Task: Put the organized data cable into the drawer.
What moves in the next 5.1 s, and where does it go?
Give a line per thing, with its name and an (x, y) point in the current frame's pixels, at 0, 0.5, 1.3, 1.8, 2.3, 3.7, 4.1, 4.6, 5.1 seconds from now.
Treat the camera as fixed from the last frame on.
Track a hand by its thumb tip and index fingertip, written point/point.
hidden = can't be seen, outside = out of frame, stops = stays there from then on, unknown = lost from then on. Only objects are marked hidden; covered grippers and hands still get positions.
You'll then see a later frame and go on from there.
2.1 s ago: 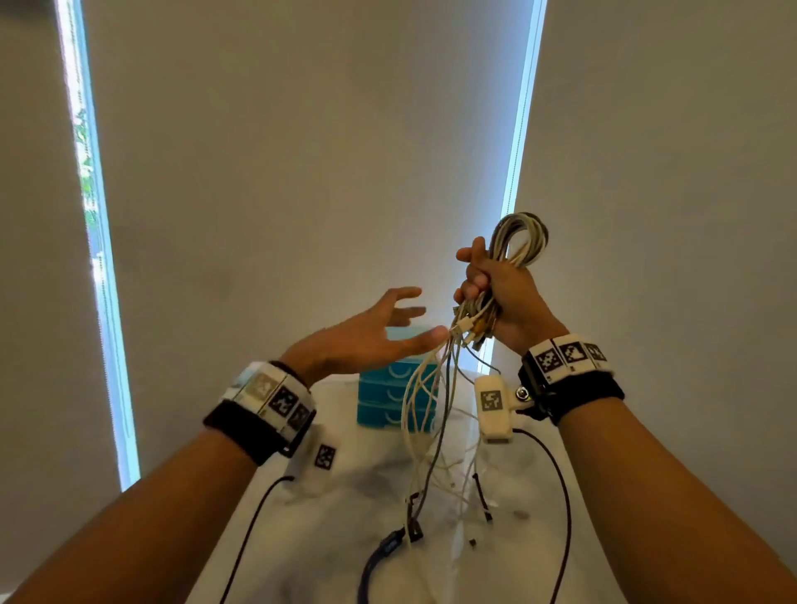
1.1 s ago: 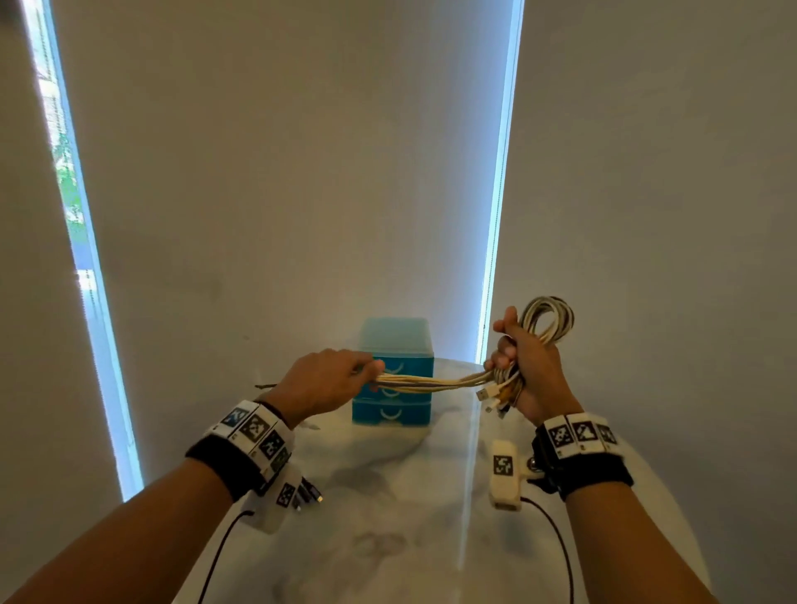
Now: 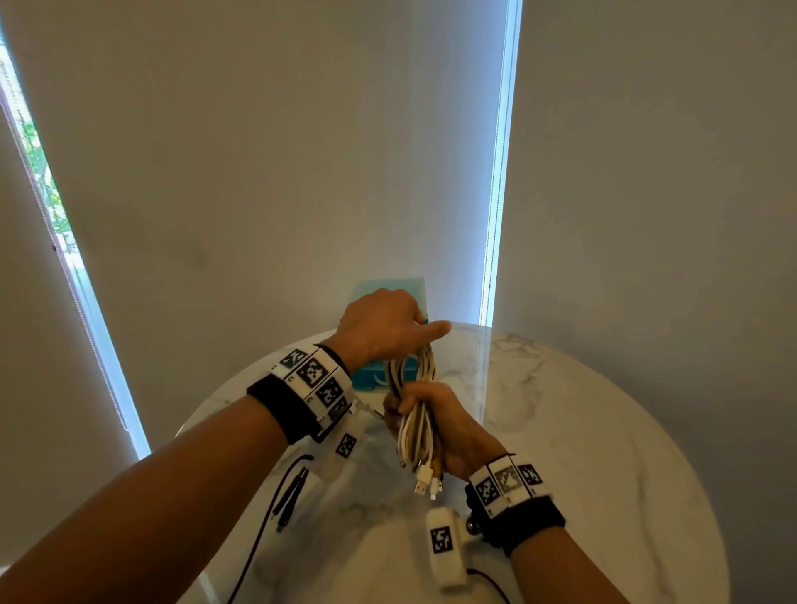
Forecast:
coiled bundle of data cables: (417, 408) (440, 404) (446, 396) (445, 397) (470, 381) (495, 375) (486, 377) stops
left hand: (449, 318)/(405, 347) (435, 372)/(455, 319) (447, 365)/(469, 347) (423, 352)/(443, 328) (437, 324)/(446, 342) (446, 371)/(459, 385) (432, 367)/(449, 396) (445, 371)/(451, 377) (456, 381)/(471, 374)
right hand: (394, 410)/(390, 404) (421, 404)/(430, 396) (418, 386)/(408, 393) (403, 378)/(415, 409) (463, 337)/(444, 383) (481, 336)/(467, 354) (473, 337)/(460, 351) (458, 343)/(450, 353) (450, 349)/(445, 356)

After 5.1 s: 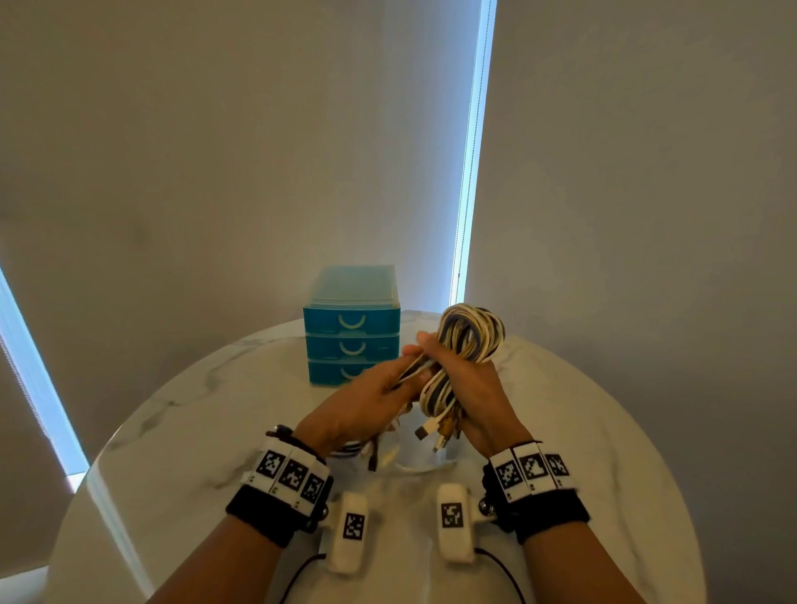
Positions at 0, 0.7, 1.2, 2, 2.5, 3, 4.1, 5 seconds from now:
coiled bundle of data cables: (456, 364) (428, 376) (436, 377) (471, 360) (476, 351) (428, 377) (462, 373) (454, 378)
left hand: (430, 373)/(445, 365) (431, 345)/(480, 322) (441, 338)/(467, 333) (415, 386)/(416, 395) (427, 343)/(399, 379) (422, 362)/(408, 385) (455, 368)/(433, 360) (436, 338)/(443, 343)
right hand: (424, 339)/(417, 346) (395, 362)/(395, 380) (400, 356)/(399, 377) (441, 340)/(434, 333) (449, 327)/(451, 343) (381, 399)/(389, 372) (435, 374)/(442, 384) (415, 358)/(426, 368)

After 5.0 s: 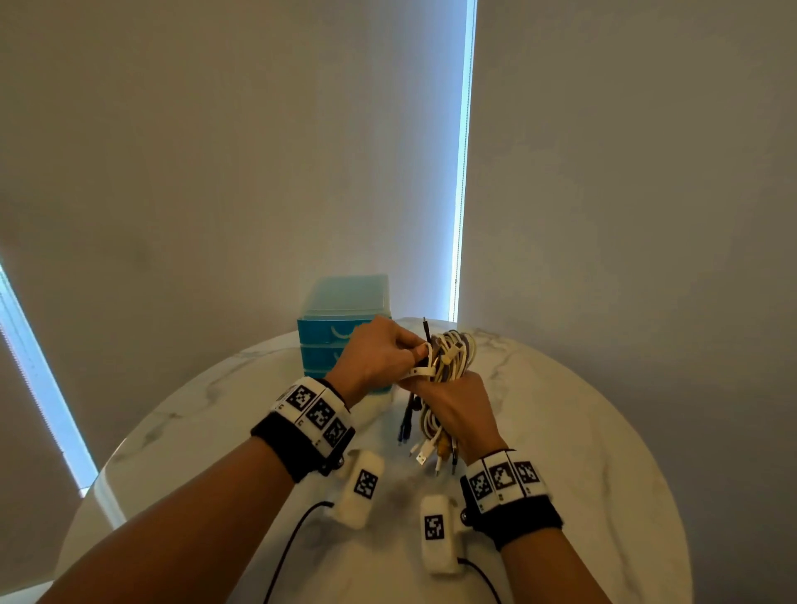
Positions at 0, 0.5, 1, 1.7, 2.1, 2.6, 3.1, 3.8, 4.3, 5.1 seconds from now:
coiled bundle of data cables: (442, 386) (428, 390) (405, 392) (420, 389) (461, 318) (302, 285) (326, 357) (351, 346) (338, 354) (352, 355)
teal plastic drawer with white handle: (337, 331) (363, 331) (357, 341) (348, 362) (344, 373) (350, 377) (349, 389) (352, 384) (352, 383) (353, 365)
left hand: (423, 347)/(431, 351) (351, 320)/(360, 320) (342, 357)/(344, 348) (310, 334)/(314, 322) (309, 342)/(295, 324) (290, 332)/(321, 339) (299, 328)/(333, 335) (332, 339)/(355, 343) (320, 322)/(357, 340) (347, 326)/(363, 345)
right hand: (404, 368)/(415, 377) (398, 369)/(388, 376) (389, 364)/(373, 368) (403, 361)/(386, 363) (429, 301)/(430, 315) (266, 306)/(290, 309) (315, 376)/(298, 333) (362, 358)/(333, 316) (328, 313)/(344, 337) (351, 331)/(374, 354)

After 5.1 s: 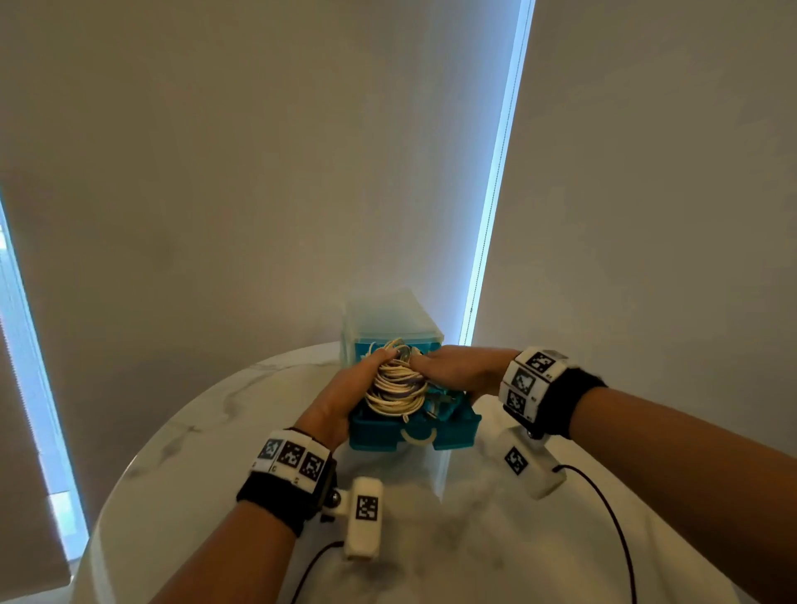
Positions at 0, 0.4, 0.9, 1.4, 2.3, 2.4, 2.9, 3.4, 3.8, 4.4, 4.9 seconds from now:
coiled bundle of data cables: (397, 381) (391, 372) (397, 367) (392, 370) (393, 363) (395, 362) (389, 359) (392, 360) (394, 360) (378, 354) (386, 350)
teal plastic drawer with white handle: (415, 417) (415, 417) (415, 417) (415, 417) (415, 417) (415, 417) (415, 417) (415, 417) (415, 417) (398, 379) (410, 373)
left hand: (397, 350)/(407, 371) (375, 360)/(390, 374) (387, 340)/(386, 385) (388, 354)/(376, 375) (375, 337)/(375, 364) (378, 326)/(362, 351) (377, 346)/(354, 330) (383, 329)/(340, 325) (386, 327)/(353, 335) (363, 345)/(357, 327) (395, 342)/(352, 329)
right hand: (401, 356)/(417, 382) (397, 339)/(413, 338) (402, 354)/(417, 348) (402, 346)/(421, 360) (397, 346)/(427, 335) (399, 346)/(432, 334) (415, 328)/(428, 330) (418, 324)/(416, 345) (403, 338)/(424, 356) (387, 347)/(397, 344) (398, 344)/(429, 329)

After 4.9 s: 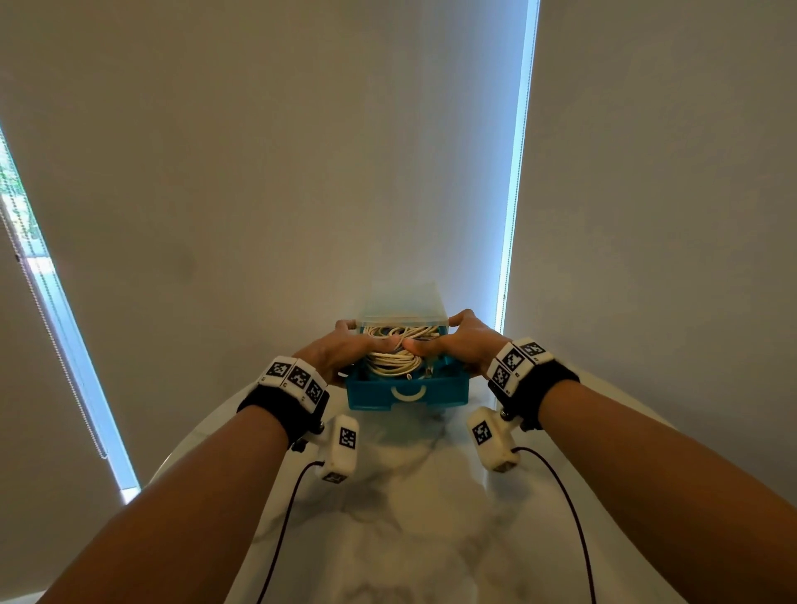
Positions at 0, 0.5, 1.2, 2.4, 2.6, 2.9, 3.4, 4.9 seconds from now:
coiled bundle of data cables: (397, 352) (397, 377) (388, 378) (391, 367) (388, 365) (390, 361) (389, 355) (390, 344)
teal plastic drawer with white handle: (407, 384) (407, 423) (391, 432) (409, 400) (408, 397) (402, 393) (401, 383) (395, 361)
left hand: (405, 344)/(364, 331) (395, 369)/(353, 351) (384, 363)/(363, 374) (390, 351)/(362, 367) (382, 350)/(368, 368) (383, 362)/(363, 370) (391, 344)/(373, 366) (386, 378)/(356, 329)
right hand: (407, 346)/(444, 327) (432, 355)/(447, 349) (416, 384)/(434, 352) (393, 357)/(435, 350) (397, 355)/(445, 338) (390, 352)/(431, 345) (420, 387)/(433, 340) (419, 361)/(439, 336)

